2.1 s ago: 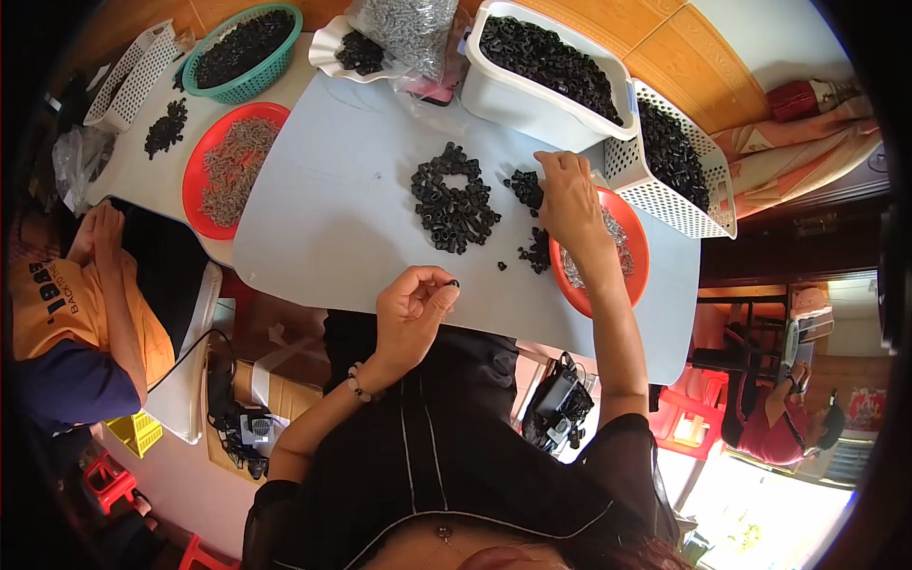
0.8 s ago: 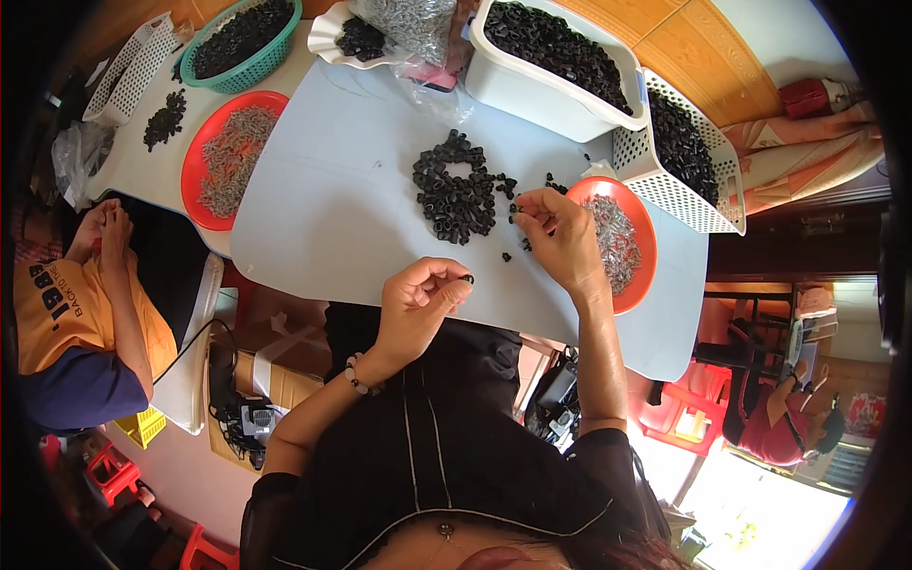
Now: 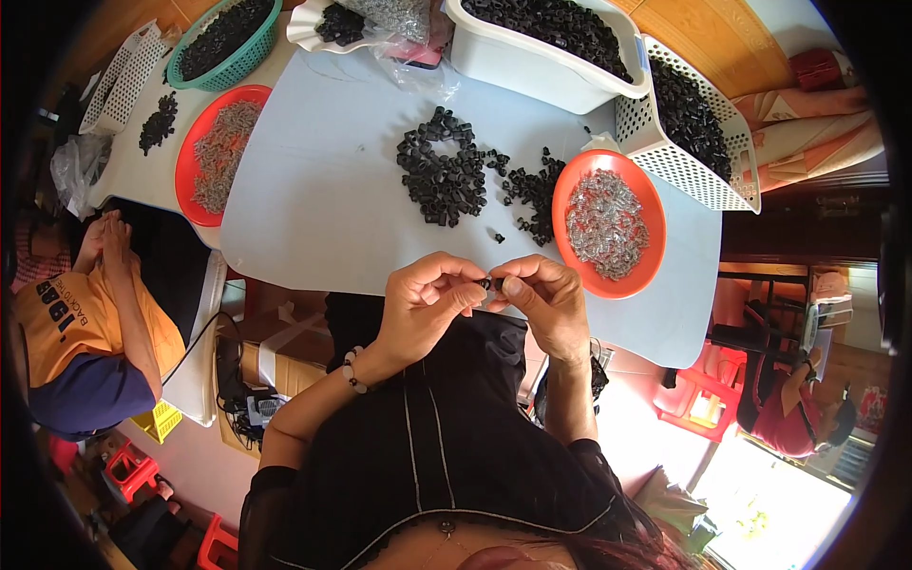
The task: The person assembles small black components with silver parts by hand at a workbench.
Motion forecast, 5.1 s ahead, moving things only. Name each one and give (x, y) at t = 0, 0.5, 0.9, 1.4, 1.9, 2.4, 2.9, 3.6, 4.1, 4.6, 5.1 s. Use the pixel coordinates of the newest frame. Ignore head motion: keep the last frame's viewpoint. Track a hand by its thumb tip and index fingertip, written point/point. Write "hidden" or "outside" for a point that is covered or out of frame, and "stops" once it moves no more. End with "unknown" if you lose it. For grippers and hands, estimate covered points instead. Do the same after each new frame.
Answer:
small black plastic housing: (483, 284) (486, 295) (485, 303) (482, 312) (494, 295) (498, 302) (473, 292) hidden hidden hidden hidden
small black plastic cap: (497, 284) (498, 297) (493, 303) (497, 299) (501, 296) (504, 301) (478, 290) hidden hidden hidden hidden
left hand: (479, 291)/(482, 278) (481, 300)/(482, 287) (477, 304)/(477, 296) (481, 315)/(482, 307) (491, 298)/(488, 284) (485, 311)/(490, 295) (472, 301)/(468, 285) (460, 265)/(456, 255) (456, 265)/(453, 260) (458, 271)/(457, 267) (458, 270)/(459, 265)
right hand: (506, 283)/(496, 274) (504, 296)/(502, 287) (495, 306)/(497, 300) (482, 315)/(487, 311) (522, 293)/(484, 287) (521, 295)/(474, 293) (494, 284)/(456, 285) (694, 140)/(692, 134) (670, 176)/(660, 170) (490, 191)/(486, 174) (490, 180)/(499, 172)

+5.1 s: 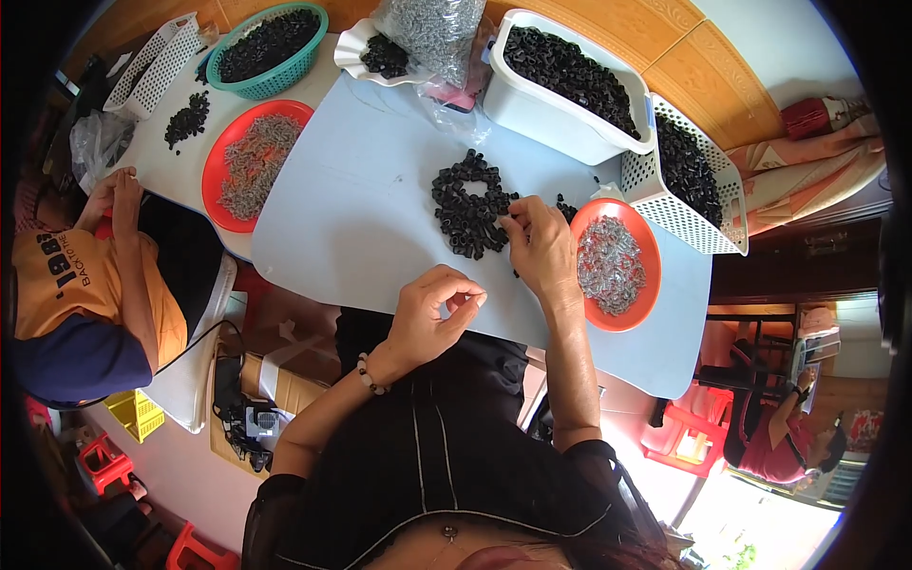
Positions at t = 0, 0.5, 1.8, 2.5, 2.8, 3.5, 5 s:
small black plastic housing: (499, 222) (504, 221) (479, 290) (471, 289) (475, 289) hidden hidden
left hand: (480, 298)/(480, 293) (479, 298)/(480, 293) (475, 292)/(483, 291) (463, 282)/(480, 286) (467, 280)/(485, 282) (611, 279)/(601, 280) (609, 277)/(601, 283)
right hand: (510, 219)/(519, 213) (514, 219)/(525, 217) (555, 288)/(557, 272) (585, 262)/(587, 254) (600, 248)/(604, 249) (615, 276)/(611, 278) (617, 285)/(613, 289)

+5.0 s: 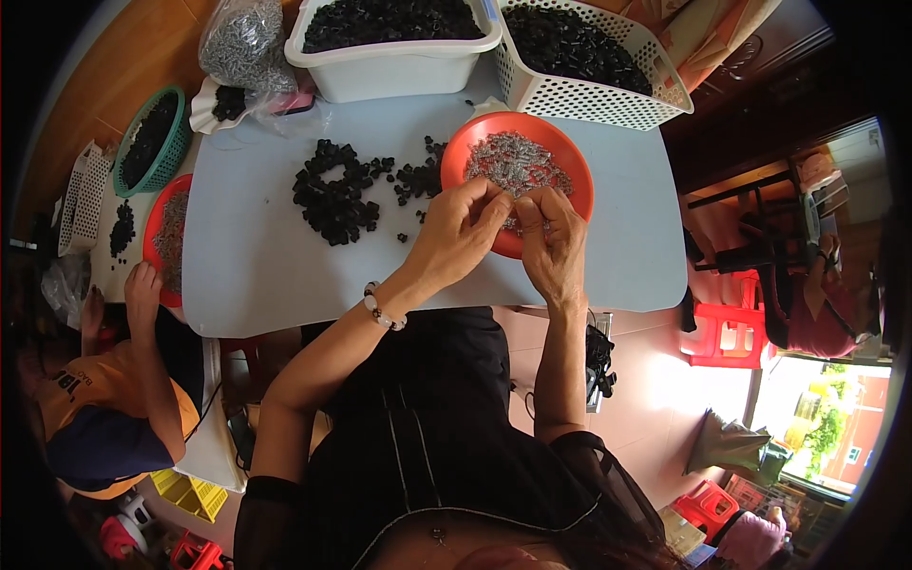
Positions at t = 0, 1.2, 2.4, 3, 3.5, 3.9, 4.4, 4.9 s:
small black plastic housing: hidden hidden (491, 211) (454, 251) (419, 261) (410, 281) (382, 295) (371, 296)
small black plastic cap: (402, 237) (402, 237) (402, 237) (402, 237) (402, 237) (402, 237) (402, 237) (394, 266)
small silver spring: (512, 204) (515, 204) (516, 190) (462, 234) (424, 243) (406, 273) hidden hidden
left hand: (508, 199)/(506, 211) (511, 195)/(509, 205) (487, 178)/(509, 192) (442, 207)/(481, 207) (405, 225)/(443, 222) (400, 276)/(413, 264) (372, 295)/(387, 288) (368, 300)/(372, 287)
right hand: (524, 205)/(522, 211) (525, 201)/(528, 202) (537, 191)/(530, 190) (476, 243)/(475, 238) (443, 266)/(434, 246) (419, 290)/(417, 275) (424, 244)/(421, 233) (401, 268)/(404, 258)

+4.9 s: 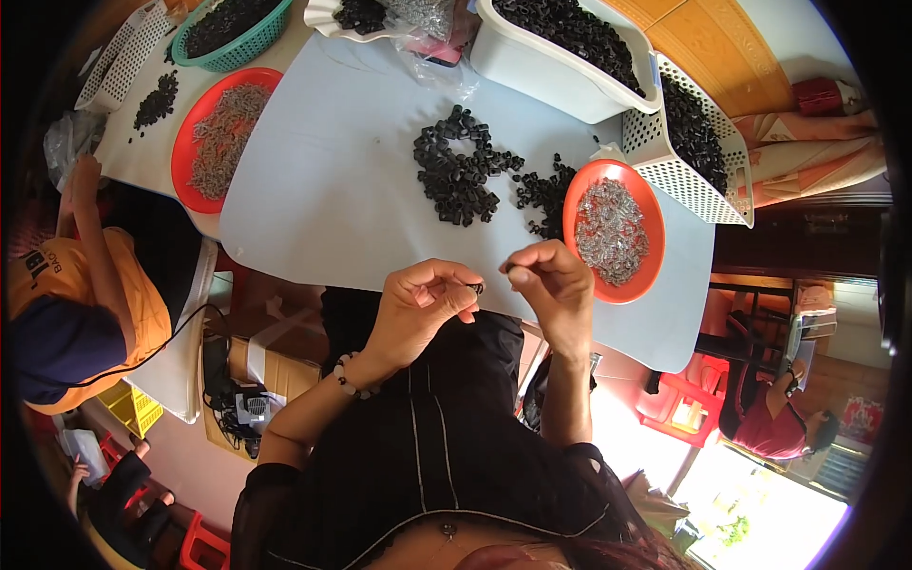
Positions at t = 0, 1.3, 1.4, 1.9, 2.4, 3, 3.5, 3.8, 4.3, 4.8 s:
small black plastic housing: (475, 288) (489, 318) (491, 324) (492, 307) (489, 300) (479, 308) hidden hidden hidden hidden
small black plastic cap: (506, 266) (496, 318) (497, 324) (499, 307) (494, 300) (486, 310) hidden hidden hidden hidden
small black plastic housing: hidden hidden hidden hidden hidden hidden hidden hidden (494, 204) (472, 269)
left hand: (472, 291)/(477, 279) (484, 320)/(481, 309) (484, 325)/(480, 316) (487, 315)/(481, 298) (482, 303)/(482, 292) (478, 309)/(481, 299) (478, 298)/(472, 282) (480, 301)/(476, 299) (466, 290)/(467, 282) (473, 270)/(488, 255)
right hand: (510, 271)/(515, 262) (495, 325)/(504, 320) (493, 330)/(504, 325) (507, 313)/(492, 295) (507, 298)/(475, 286) (499, 310)/(465, 295) (583, 226)/(579, 209) (694, 144)/(701, 137) (512, 207)/(502, 195) (488, 278)/(484, 265)

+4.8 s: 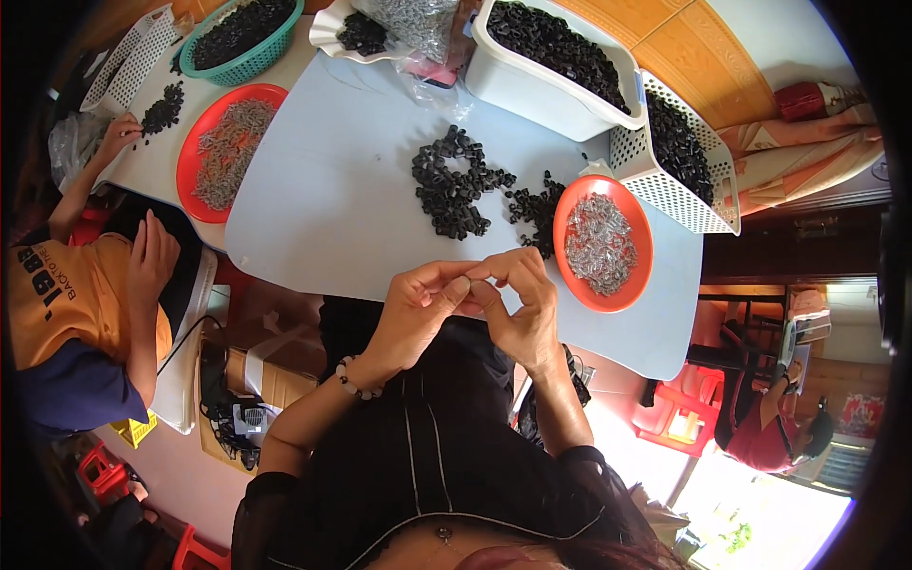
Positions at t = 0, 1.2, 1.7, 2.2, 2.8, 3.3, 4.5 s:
small black plastic housing: (467, 279) (509, 297) (474, 296) (474, 292) (471, 293) (482, 316) (473, 350)
small black plastic cap: hidden hidden hidden (529, 220) (500, 268) (490, 317) (478, 349)
left hand: (469, 280)/(483, 266) (496, 288)/(514, 294) (464, 288)/(484, 293) (463, 283)/(482, 289) (459, 283)/(473, 291) (474, 303)/(478, 307) (464, 344)/(464, 340)
right hand: (483, 288)/(479, 275) (530, 286)/(545, 246) (499, 307)/(486, 279) (540, 228)/(539, 214) (503, 266)/(503, 253) (489, 318)/(492, 315) (474, 351)/(479, 349)

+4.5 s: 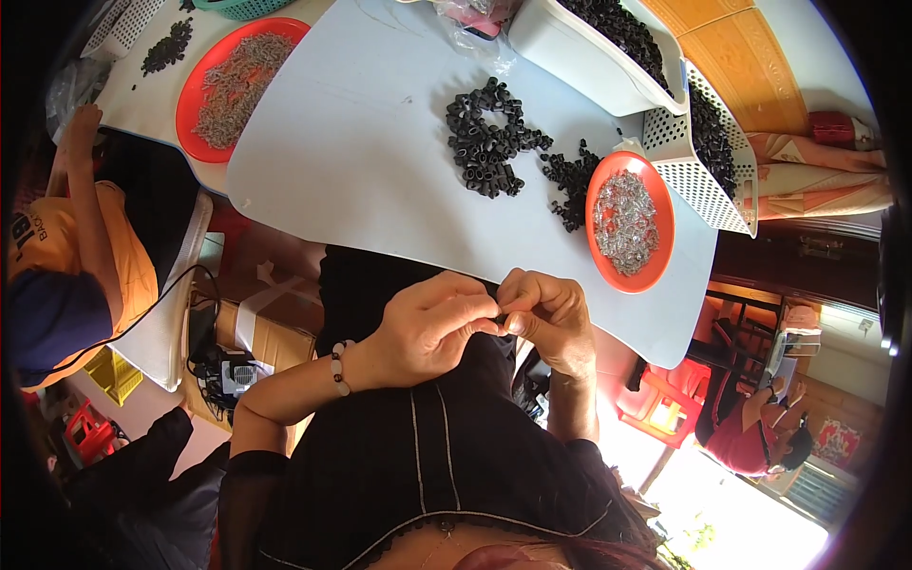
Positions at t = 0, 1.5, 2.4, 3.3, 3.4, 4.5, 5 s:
small black plastic housing: hidden (534, 140) (504, 258) (521, 249) (521, 251) hidden hidden
small silver spring: hidden hidden hidden (641, 198) (640, 199) (651, 236) (638, 220)
left hand: (491, 312)/(493, 307) (504, 253)/(504, 249) (508, 265)/(513, 255) (517, 249)/(522, 243) (519, 250)/(524, 243) (634, 244)/(648, 236) (638, 238)/(626, 246)
right hand: (499, 321)/(504, 318) (548, 153)/(549, 142) (589, 228)/(592, 207) (648, 203)/(644, 202) (648, 204)/(642, 203) (657, 238)/(644, 236) (646, 228)/(644, 219)

